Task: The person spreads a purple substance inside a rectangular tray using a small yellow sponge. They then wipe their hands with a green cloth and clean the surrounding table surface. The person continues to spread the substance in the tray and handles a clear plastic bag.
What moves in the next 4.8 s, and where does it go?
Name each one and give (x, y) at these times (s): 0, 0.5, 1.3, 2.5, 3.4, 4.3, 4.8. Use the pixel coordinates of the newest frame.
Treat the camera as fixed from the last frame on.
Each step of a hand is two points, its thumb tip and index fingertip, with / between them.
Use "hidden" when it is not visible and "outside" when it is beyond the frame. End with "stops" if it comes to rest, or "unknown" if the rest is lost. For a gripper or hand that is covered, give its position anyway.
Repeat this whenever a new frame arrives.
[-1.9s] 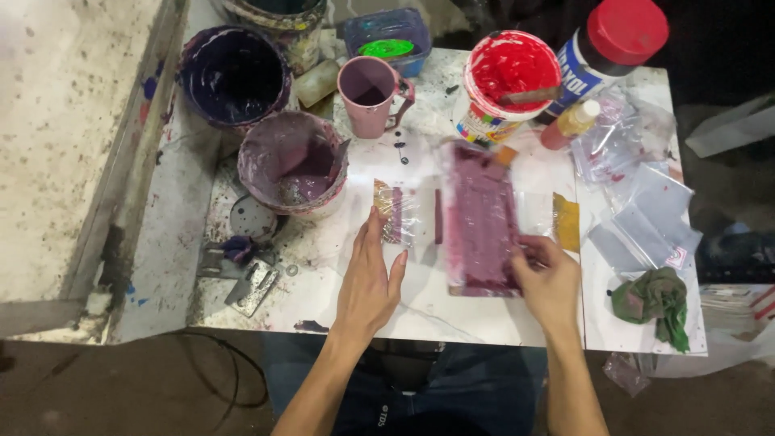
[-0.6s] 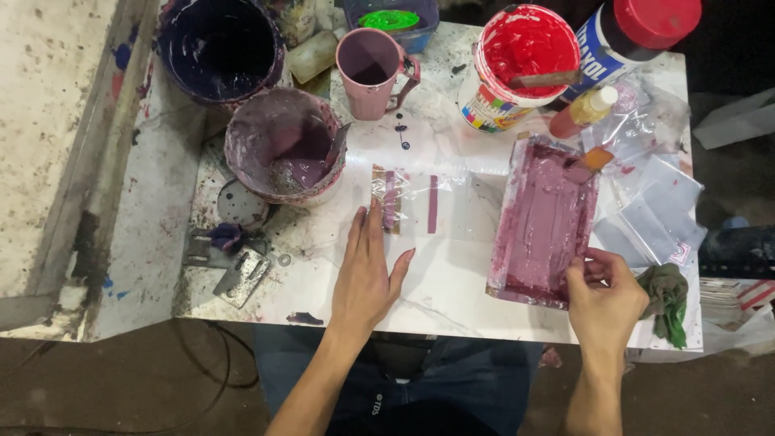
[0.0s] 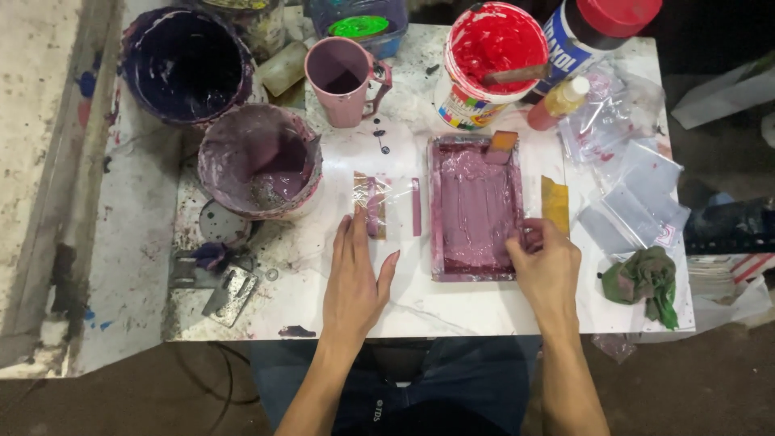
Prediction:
small yellow sponge squeegee: (500, 147) (500, 147) (500, 147) (474, 190) (469, 237) (489, 174) (477, 227)
left hand: (398, 253)/(359, 208) (399, 252)/(361, 208) (432, 269)/(401, 225) (463, 275)/(432, 236) stops
right hand: (513, 239)/(522, 226) (512, 234)/(519, 223) (527, 197)/(541, 170) (500, 207)/(479, 191) (488, 245)/(470, 234) (495, 180)/(496, 171) (496, 238)/(485, 237)

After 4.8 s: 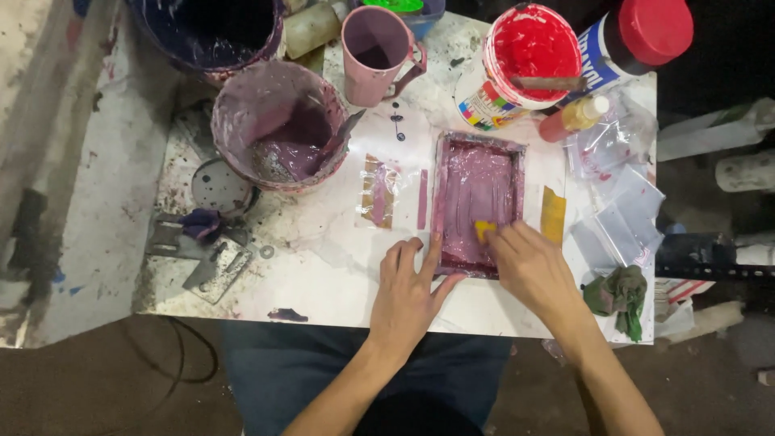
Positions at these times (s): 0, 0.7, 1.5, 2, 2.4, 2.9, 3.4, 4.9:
small yellow sponge squeegee: (483, 230) (480, 242) (503, 231) (498, 181) (501, 180) (481, 245) (480, 246) (496, 159)
left hand: (463, 277)/(440, 235) (462, 278)/(438, 235) (462, 279)/(440, 237) (463, 278)/(439, 235) (464, 277)/(439, 232) (464, 277)/(440, 234) (464, 279)/(441, 233) (411, 254)/(406, 220)
right hand: (500, 243)/(489, 241) (499, 256)/(483, 247) (500, 239)/(495, 230) (506, 185)/(507, 179) (508, 189)/(500, 179) (501, 255)/(484, 239) (496, 256)/(479, 247) (523, 236)/(531, 220)

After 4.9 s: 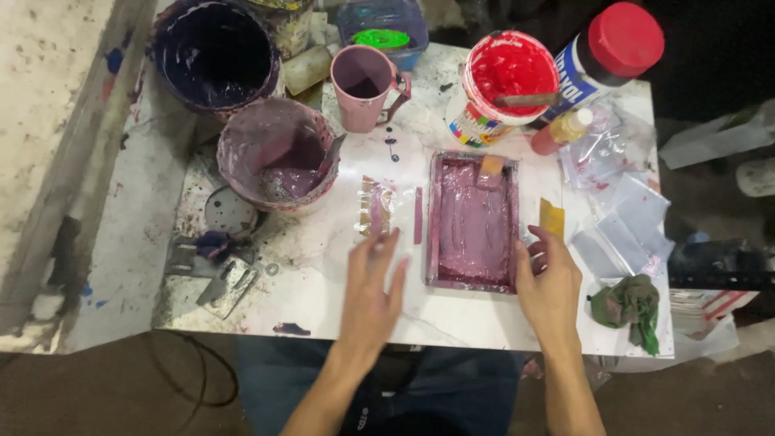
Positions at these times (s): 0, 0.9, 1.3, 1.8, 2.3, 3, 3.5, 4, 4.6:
rectangular tray-like screen frame with purple ink: (472, 222) (472, 222) (472, 222) (472, 222) (475, 221) (562, 233) (545, 226) (531, 231) (504, 223)
small yellow sponge squeegee: (489, 171) (496, 168) (500, 159) (571, 169) stops
left hand: (407, 263)/(400, 230) (369, 232)/(372, 210) (372, 234)/(372, 210) (366, 235)/(365, 199) (348, 239)/(366, 214) (347, 236)/(355, 214) stops
right hand: (520, 244)/(529, 228) (502, 173)/(503, 160) (507, 169)/(511, 151) (521, 264)/(525, 256) (512, 273)/(516, 266) (575, 295)/(571, 292) (571, 286)/(570, 281) (560, 290)/(563, 279) (541, 274)/(548, 264)

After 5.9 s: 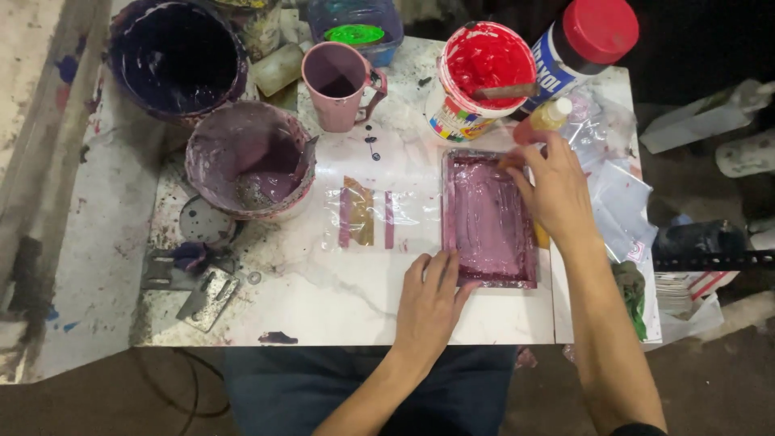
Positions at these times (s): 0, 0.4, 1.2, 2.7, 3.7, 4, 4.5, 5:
small yellow sponge squeegee: (509, 163) (480, 177) (485, 181) (474, 192) (473, 211) (455, 239) (472, 229) (465, 188)
right hand: (512, 171)/(513, 155) (497, 193)/(495, 180) (515, 199)/(508, 191) (504, 216)/(503, 218) (505, 221)/(500, 218) (500, 252)/(494, 257) (509, 250)/(504, 248) (503, 205)/(499, 208)

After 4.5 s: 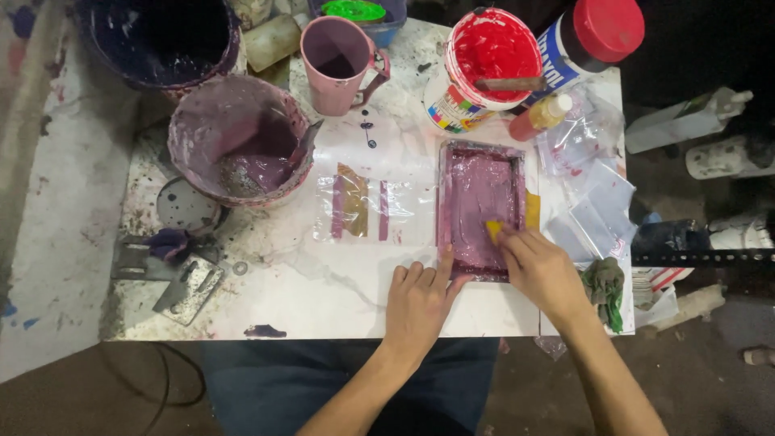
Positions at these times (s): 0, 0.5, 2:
small yellow sponge squeegee: (494, 229) (488, 188) (504, 185)
right hand: (502, 245)/(498, 243) (499, 200)/(495, 203) (512, 189)/(518, 186)

